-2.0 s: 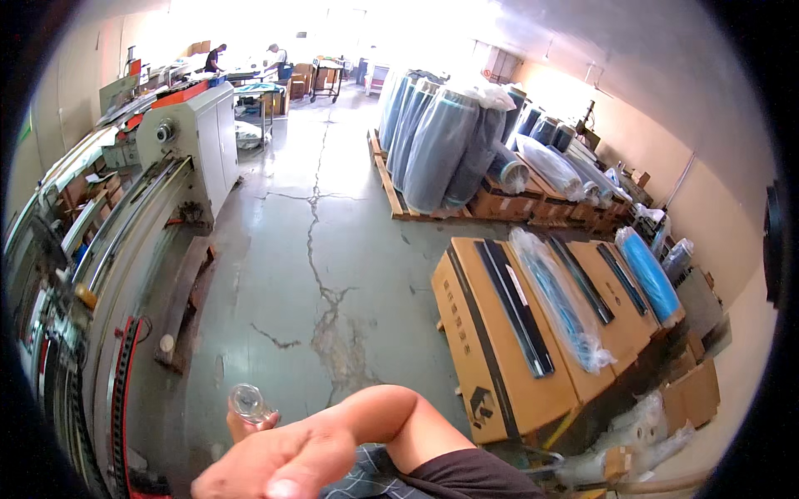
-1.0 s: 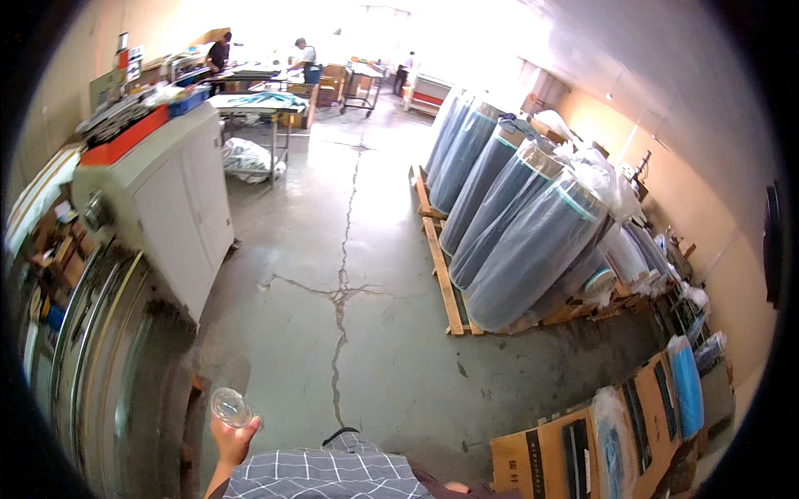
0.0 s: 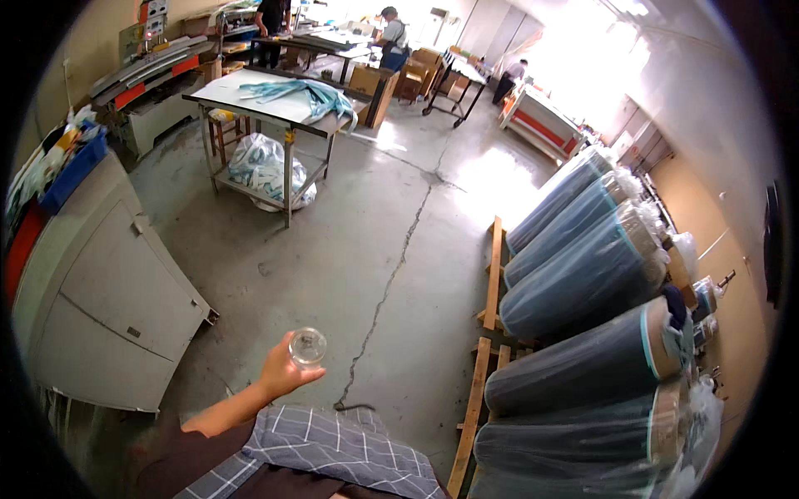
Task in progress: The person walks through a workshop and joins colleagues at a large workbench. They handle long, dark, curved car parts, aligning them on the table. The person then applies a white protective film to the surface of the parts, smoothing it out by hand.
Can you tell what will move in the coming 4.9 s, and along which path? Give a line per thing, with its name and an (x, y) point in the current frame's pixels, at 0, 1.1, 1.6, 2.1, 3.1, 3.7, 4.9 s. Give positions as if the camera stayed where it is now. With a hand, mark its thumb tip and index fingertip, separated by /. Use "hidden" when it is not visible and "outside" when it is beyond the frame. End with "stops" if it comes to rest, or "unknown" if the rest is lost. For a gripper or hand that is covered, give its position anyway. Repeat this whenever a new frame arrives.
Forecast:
clear glass jar: (306, 348) (412, 116) (396, 86) (366, 63) (306, 48) (280, 39) (234, 37)
left hand: (325, 371)/(309, 338) (421, 122)/(412, 113) (405, 90)/(397, 86) (373, 67)/(366, 63) (310, 49)/(303, 47) (284, 40)/(279, 39) (238, 37)/(235, 37)
right hand: (406, 460)/(408, 461) (463, 249)/(467, 256) (443, 110)/(444, 113) (427, 143)/(431, 147) (341, 93)/(343, 95) (307, 66)/(310, 70) (247, 50)/(248, 53)

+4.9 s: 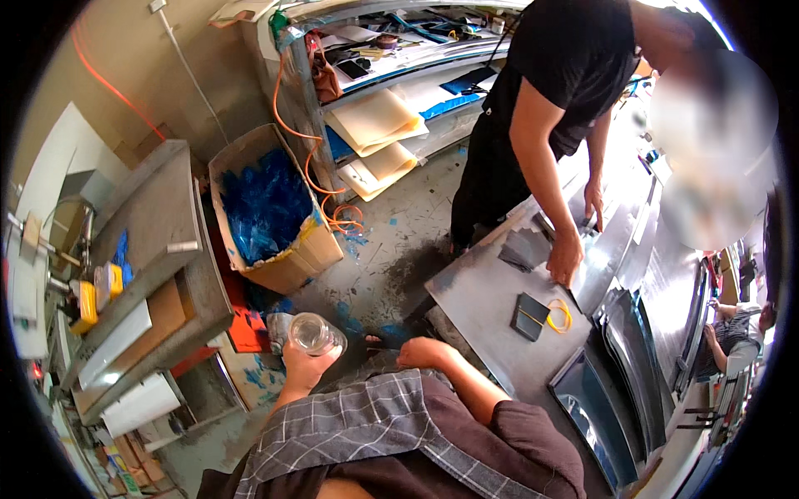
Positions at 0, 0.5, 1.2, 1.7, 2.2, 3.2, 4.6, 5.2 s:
clear glass jar: (316, 336) (320, 152) (421, 60) (449, 39) (478, 29) (595, 66) (639, 123) (640, 129)
left hand: (336, 347)/(318, 329) (330, 195)/(327, 178) (421, 97)/(419, 88) (443, 69)/(443, 58) (470, 52)/(470, 45) (583, 79)/(587, 78) (628, 137)/(634, 137) (629, 142)/(635, 142)
right hand: (396, 362)/(404, 359) (381, 230)/(385, 232) (455, 98)/(456, 102) (478, 114)/(479, 118) (512, 128)/(513, 134) (603, 122)/(616, 132) (582, 146)/(572, 144) (591, 155)/(583, 153)

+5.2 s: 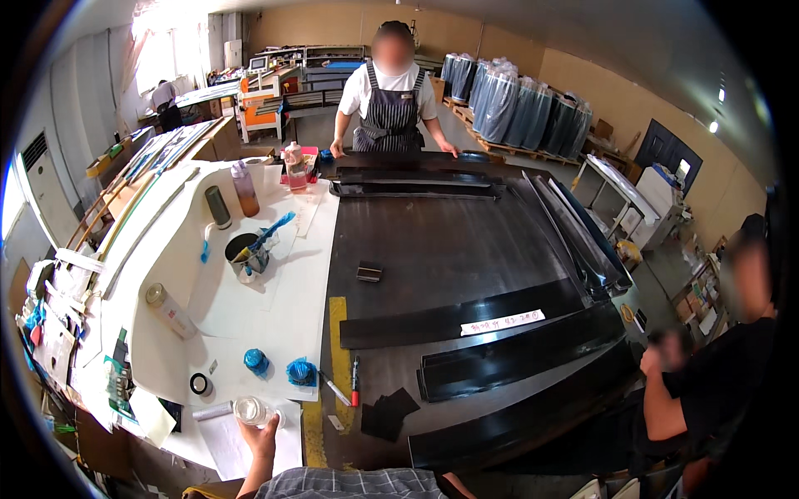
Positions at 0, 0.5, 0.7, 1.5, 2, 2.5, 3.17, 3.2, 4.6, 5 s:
left hand: (275, 419)/(247, 403) (288, 450)/(273, 446) (299, 446)/(292, 453) stops
right hand: (416, 458)/(424, 469) (423, 467)/(429, 477) (428, 471)/(433, 481) (429, 484)/(431, 488) (428, 462)/(429, 467) (429, 459)/(432, 466) (430, 484)/(433, 493) (431, 484)/(433, 491) (431, 482)/(434, 490) (430, 477)/(436, 491)

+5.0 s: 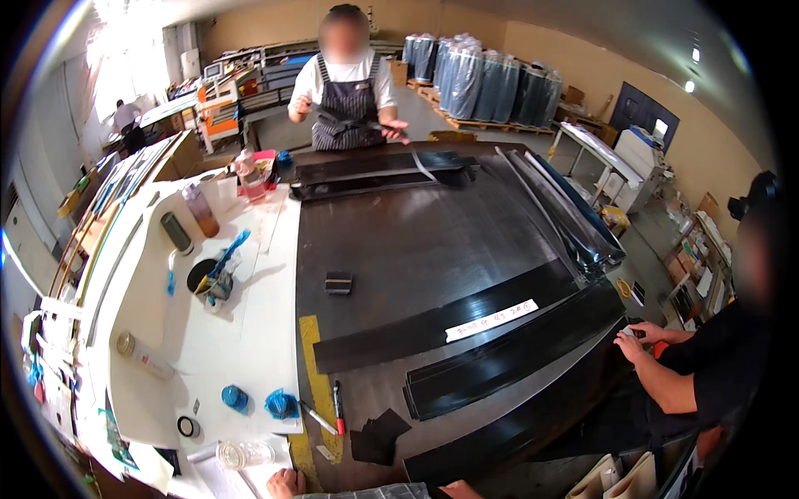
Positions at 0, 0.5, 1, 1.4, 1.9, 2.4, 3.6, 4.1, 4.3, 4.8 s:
clear glass jar: (243, 454) (243, 454) (243, 454) (243, 454) (243, 454) (247, 453) (192, 418) (186, 426) stops
right hand: (435, 488)/outside (435, 489)/outside (431, 485)/(439, 495) (433, 486)/outside (389, 497)/outside (274, 465)/(271, 437) (211, 431)/(214, 408) (205, 441)/(205, 413) (222, 451)/(221, 419) (274, 495)/(279, 490)

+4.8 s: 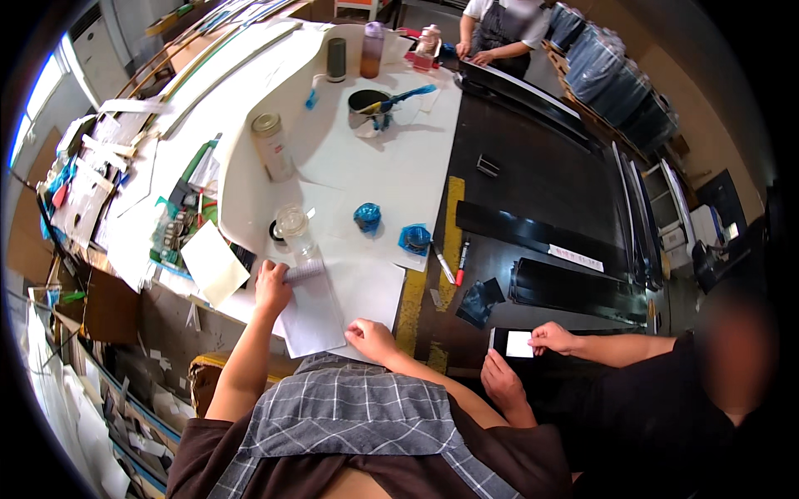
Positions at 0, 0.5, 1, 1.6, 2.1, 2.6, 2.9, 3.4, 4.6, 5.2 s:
white notepad: (310, 307) (301, 313) (300, 310) (309, 323) hidden hidden hidden hidden hidden hidden
left hand: (283, 285)/(286, 269) (283, 292)/(279, 273) (284, 272)/(280, 257) (383, 368)/(388, 364) (384, 375)/(385, 372) (477, 453)/(469, 451) (534, 493)/(524, 490) (600, 468)/(593, 466) (689, 310)/(689, 308) (648, 276)/(645, 273)
right hand: (347, 333)/(352, 329) (362, 330)/(366, 328) (364, 339)/(368, 339) (403, 412)/(407, 415) (410, 486)/(407, 489) (447, 485)/(444, 485) (475, 484)/(472, 485) (572, 448)/(568, 451) (658, 366)/(657, 369) (666, 309)/(666, 311)

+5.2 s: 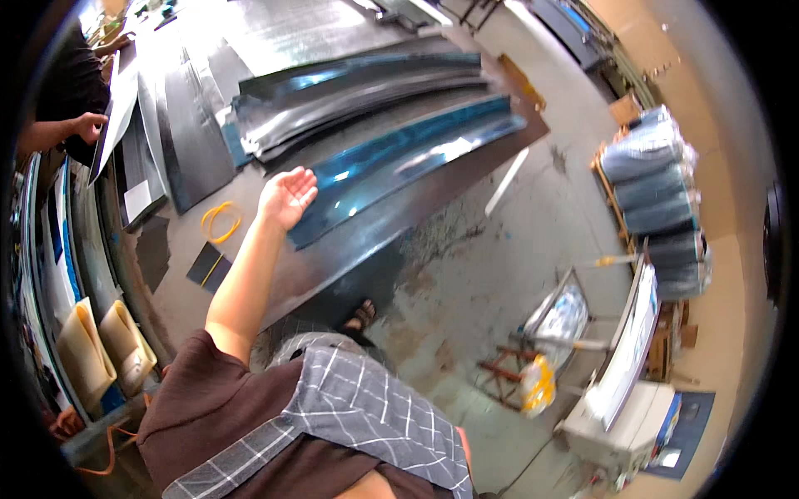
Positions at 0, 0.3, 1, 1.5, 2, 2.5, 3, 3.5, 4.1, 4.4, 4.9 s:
long glossy blue-black sheet: hidden hidden hidden hidden (343, 112) (346, 113) (356, 114) (422, 135) (436, 148) (418, 158) (412, 157)
stack of long curved dark sheets: (356, 100) (356, 100) (341, 99) (321, 94) (328, 98) (331, 109) (325, 103) (341, 120) stops
stack of glossy blue-black sheets: (402, 162) (402, 162) (402, 162) (402, 162) (402, 162) (402, 162) (402, 162) (402, 162) (402, 162) (419, 161) (416, 158)
left hand: (291, 172)/(298, 169) (320, 133)/(323, 135) (331, 107)/(330, 110) (317, 90)/(314, 112) (324, 100)/(319, 107) (349, 112)/(343, 114) (367, 112)/(363, 112) (401, 169)/(401, 167) (344, 217)/(340, 222) (250, 242)/(224, 251) (264, 233)/(253, 240)
right hand: (443, 422)/(437, 425) (494, 222)/(493, 219) (406, 102)/(391, 86) (394, 68)/(394, 67) (396, 66)/(389, 69) (397, 82)/(395, 83) (400, 78)/(397, 76) (456, 136)/(441, 126) (485, 132)/(487, 114) (500, 118)/(499, 118) (501, 115)/(500, 119)

